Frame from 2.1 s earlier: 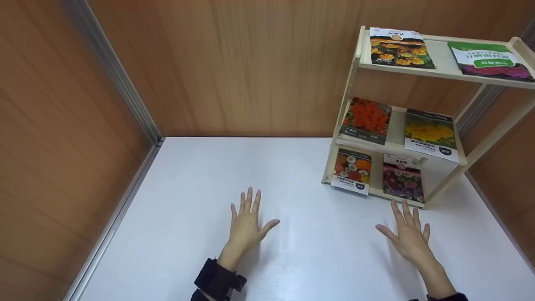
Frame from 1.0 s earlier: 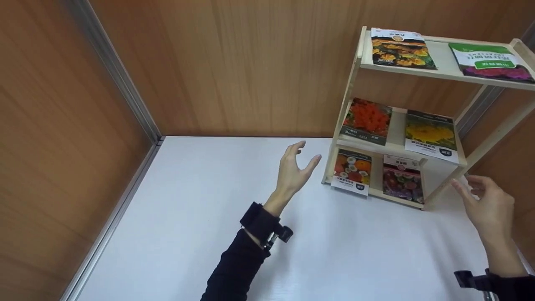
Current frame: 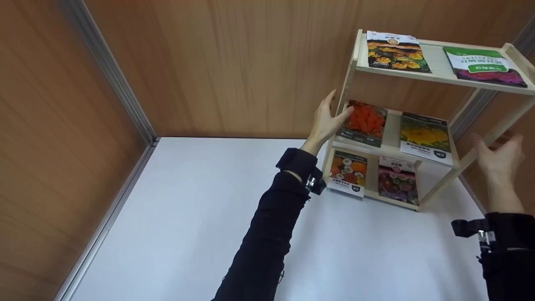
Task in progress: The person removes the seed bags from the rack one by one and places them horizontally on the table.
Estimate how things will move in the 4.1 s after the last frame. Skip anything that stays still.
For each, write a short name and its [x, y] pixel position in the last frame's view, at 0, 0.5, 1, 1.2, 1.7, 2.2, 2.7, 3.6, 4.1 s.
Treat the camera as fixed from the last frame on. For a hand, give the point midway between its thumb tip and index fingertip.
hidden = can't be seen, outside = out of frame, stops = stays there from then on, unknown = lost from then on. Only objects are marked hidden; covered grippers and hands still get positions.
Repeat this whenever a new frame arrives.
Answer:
left hand: [339, 98] [344, 102] [344, 103] [344, 102] [343, 102] [343, 103] [342, 103] [339, 105] [339, 110]
right hand: [487, 132] [485, 136] [485, 138] [484, 138] [482, 140] [482, 138] [479, 138] [476, 143] [462, 148]

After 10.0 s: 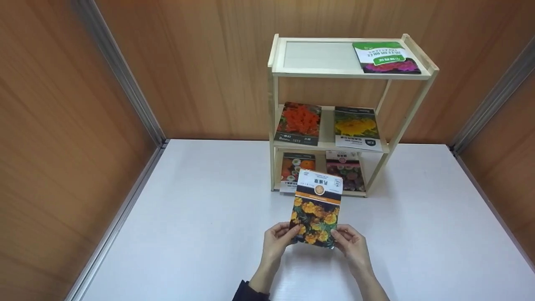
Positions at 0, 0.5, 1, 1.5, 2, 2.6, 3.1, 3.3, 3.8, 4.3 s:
orange marigold seed bag: [316, 209] [317, 200] [318, 206] [317, 220] [315, 222] [310, 208] [305, 208] [305, 209] [310, 224] [313, 225]
right hand: [328, 229] [325, 224] [325, 227] [351, 217] [347, 222] [338, 221] [331, 225] [329, 228] [338, 229] [338, 232]

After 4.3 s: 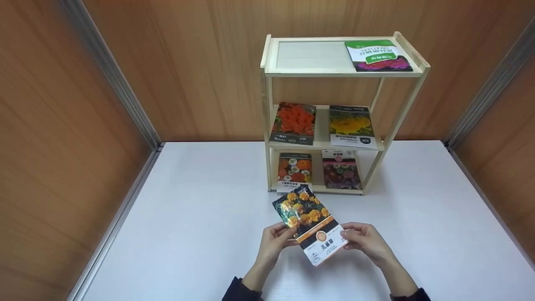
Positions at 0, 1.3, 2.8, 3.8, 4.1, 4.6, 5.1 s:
orange marigold seed bag: [310, 225] [307, 215] [240, 224] [219, 229] [218, 230] [217, 230] [216, 241]
left hand: [292, 225] [286, 234] [218, 242] [194, 247] [192, 249] [207, 238] [237, 220]
right hand: [336, 231] [324, 234] [254, 243] [232, 245] [232, 246] [240, 242] [279, 219]

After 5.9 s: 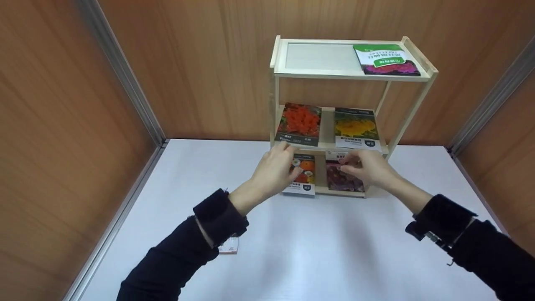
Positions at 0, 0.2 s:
left hand: [296, 160] [317, 138]
right hand: [339, 166] [354, 146]

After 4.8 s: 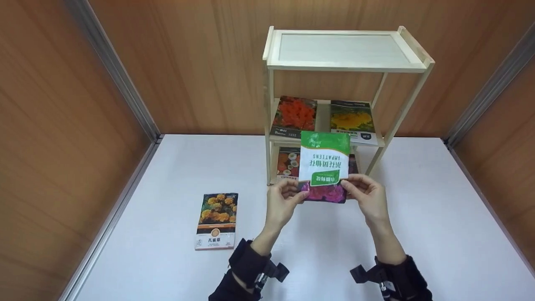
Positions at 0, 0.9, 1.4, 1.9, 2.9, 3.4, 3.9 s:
green and white impatiens seed bag: [324, 166] [310, 207] [308, 200] [305, 201] [312, 222] [309, 206] [304, 203]
left hand: [301, 190] [291, 226] [298, 220] [301, 221] [294, 235] [301, 220] [301, 219]
right hand: [341, 181] [324, 218] [320, 213] [316, 216] [338, 219] [333, 214] [325, 217]

